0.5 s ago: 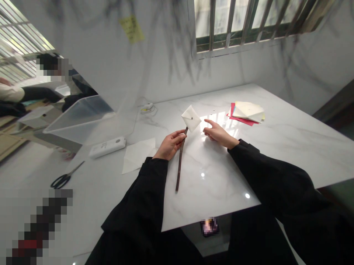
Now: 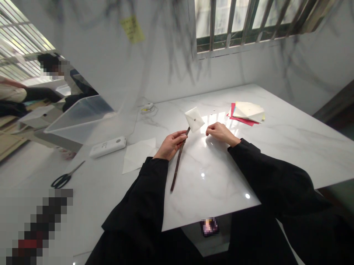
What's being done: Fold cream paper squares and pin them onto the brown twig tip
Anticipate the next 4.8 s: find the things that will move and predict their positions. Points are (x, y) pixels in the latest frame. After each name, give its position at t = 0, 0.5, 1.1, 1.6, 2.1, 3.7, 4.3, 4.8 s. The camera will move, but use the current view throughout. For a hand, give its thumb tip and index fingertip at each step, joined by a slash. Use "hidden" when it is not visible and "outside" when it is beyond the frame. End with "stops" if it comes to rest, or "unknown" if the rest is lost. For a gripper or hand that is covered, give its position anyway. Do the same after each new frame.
brown twig: (178, 160) (177, 160) (177, 159) (177, 159) (177, 159) (198, 158) stops
creased cream paper square: (194, 119) (195, 120) (195, 119) (193, 119) (193, 117) (171, 126) stops
small metal pin: (195, 120) (195, 121) (195, 120) (193, 119) (193, 117) (172, 126) stops
left hand: (189, 136)/(187, 132) (189, 136)/(187, 133) (188, 136)/(187, 132) (188, 135)/(186, 132) (186, 134)/(185, 130) (172, 127)/(171, 124) stops
right hand: (209, 132)/(206, 136) (209, 130)/(205, 119) (209, 130)/(206, 122) (208, 131)/(204, 132) (206, 133)/(203, 137) unknown

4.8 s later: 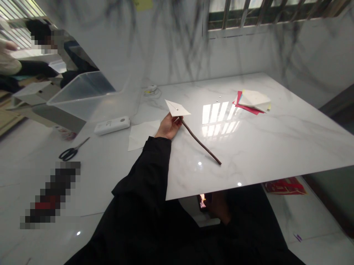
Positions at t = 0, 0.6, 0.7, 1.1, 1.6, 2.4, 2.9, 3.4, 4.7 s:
brown twig: (199, 143) (199, 145) (199, 148) (198, 154) (199, 156) (196, 153) (200, 153) stops
creased cream paper square: (177, 109) (179, 110) (180, 111) (183, 112) (185, 113) (193, 108) (190, 110) (189, 110) (191, 112)
small metal pin: (178, 109) (179, 110) (181, 111) (184, 113) (187, 113) (192, 108) hidden hidden (192, 114)
left hand: (178, 110)/(178, 108) (179, 110)/(178, 112) (180, 110)/(180, 113) (183, 109)/(185, 111) (187, 113)/(186, 114) (184, 106)/(186, 110) (193, 111)/(189, 109) (192, 112)/(188, 110) (194, 113)/(190, 111)
right hand: (203, 203)/(200, 191) (214, 157)/(203, 144) (205, 117)/(204, 108) (195, 112)/(196, 111) (194, 117)/(194, 109) (199, 112)/(201, 106) (196, 114)/(197, 109) (195, 114)/(197, 106) (192, 115)/(192, 113)

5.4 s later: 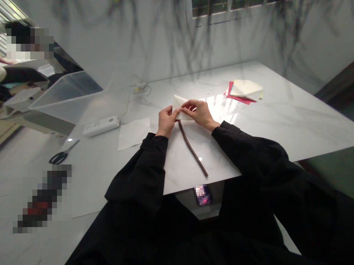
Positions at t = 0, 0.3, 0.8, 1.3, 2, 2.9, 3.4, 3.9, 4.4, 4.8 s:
creased cream paper square: (181, 106) (181, 106) (171, 105) (176, 102) (180, 107) (184, 103) (179, 104) (177, 104) stops
left hand: (183, 107)/(181, 108) (182, 107)/(180, 107) (165, 101)/(166, 106) (175, 110)/(167, 105) (174, 108)/(167, 106) (176, 112)/(172, 108) (170, 109)/(165, 102) (163, 104)/(163, 99) stops
right hand: (180, 109)/(182, 109) (182, 109)/(183, 110) (194, 108)/(192, 109) (207, 101)/(204, 102) (181, 110)/(181, 94) (190, 93)/(193, 101) (191, 105)/(194, 102) (188, 103)/(187, 98) (186, 104)/(186, 102) (188, 100)/(188, 98)

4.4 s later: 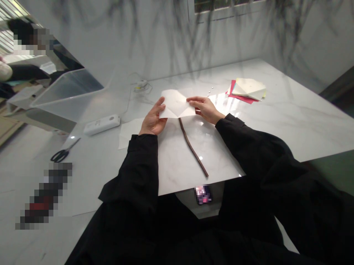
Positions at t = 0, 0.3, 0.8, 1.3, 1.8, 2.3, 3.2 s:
creased cream paper square: (177, 104) (177, 103) (176, 106) (171, 107) (100, 100) (143, 131) (135, 131)
left hand: (164, 103)/(164, 97) (163, 103)/(163, 98) (162, 101)/(168, 97) (159, 99)/(167, 98) (116, 121)/(110, 106) (156, 127)/(156, 118) (173, 112)/(175, 114)
right hand: (187, 102)/(187, 101) (189, 99)/(189, 97) (188, 101)/(188, 97) (187, 101)/(187, 98) (188, 96)/(189, 100) (187, 97)/(187, 105) (239, 95)/(241, 92)

